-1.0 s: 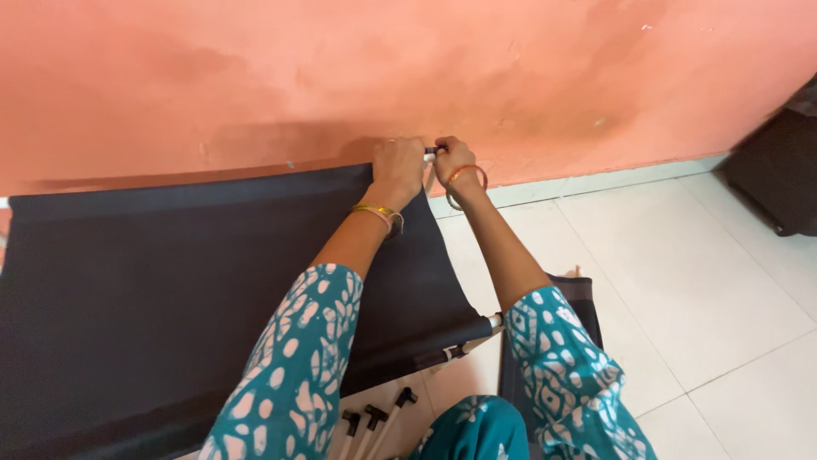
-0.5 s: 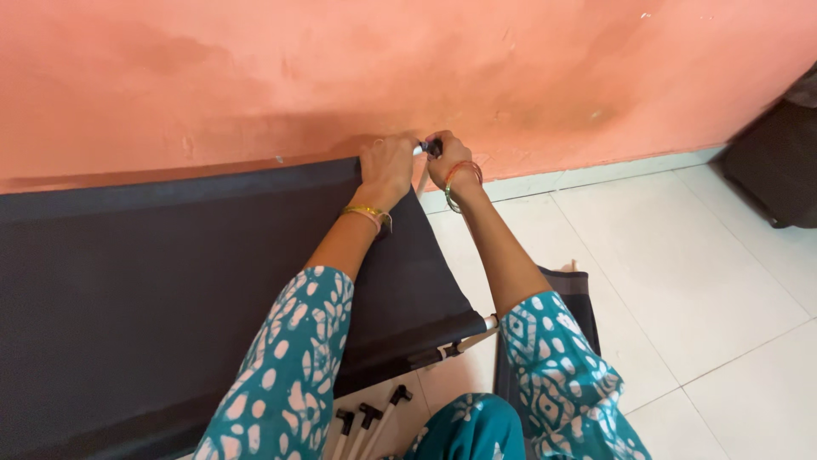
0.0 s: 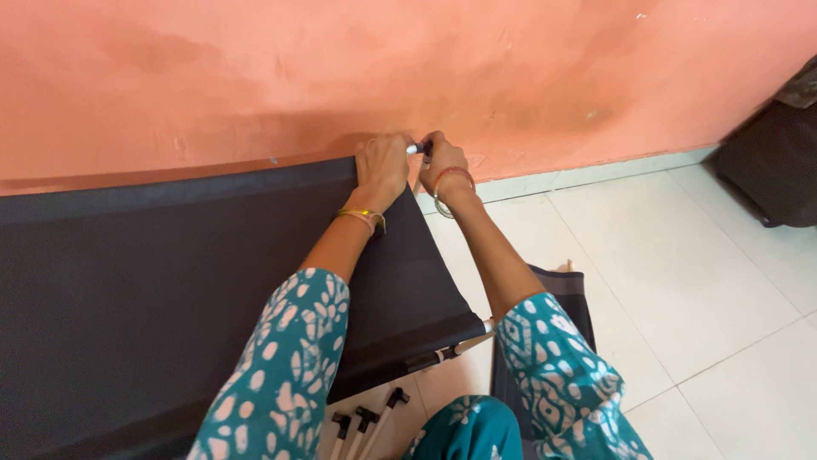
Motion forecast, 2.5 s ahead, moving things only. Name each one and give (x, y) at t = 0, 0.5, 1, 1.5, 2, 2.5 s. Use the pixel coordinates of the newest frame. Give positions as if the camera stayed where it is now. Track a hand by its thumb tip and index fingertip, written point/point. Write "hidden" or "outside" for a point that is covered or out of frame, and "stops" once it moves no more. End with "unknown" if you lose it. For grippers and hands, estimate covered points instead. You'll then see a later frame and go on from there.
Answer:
shoe rack with black fabric shelves and white pipes: (204, 296) (207, 298) (212, 297) (220, 284) (215, 285) (225, 278)
left hand: (398, 153)/(411, 146) (400, 159)/(407, 146) (404, 167)/(403, 124) (406, 320)/(392, 256) (347, 391)/(340, 334) (333, 372)/(335, 332)
right hand: (429, 164)/(427, 145) (427, 162)/(423, 147) (416, 151)/(418, 140) (389, 151)/(417, 149) (390, 156)/(415, 154) (402, 183)/(431, 147)

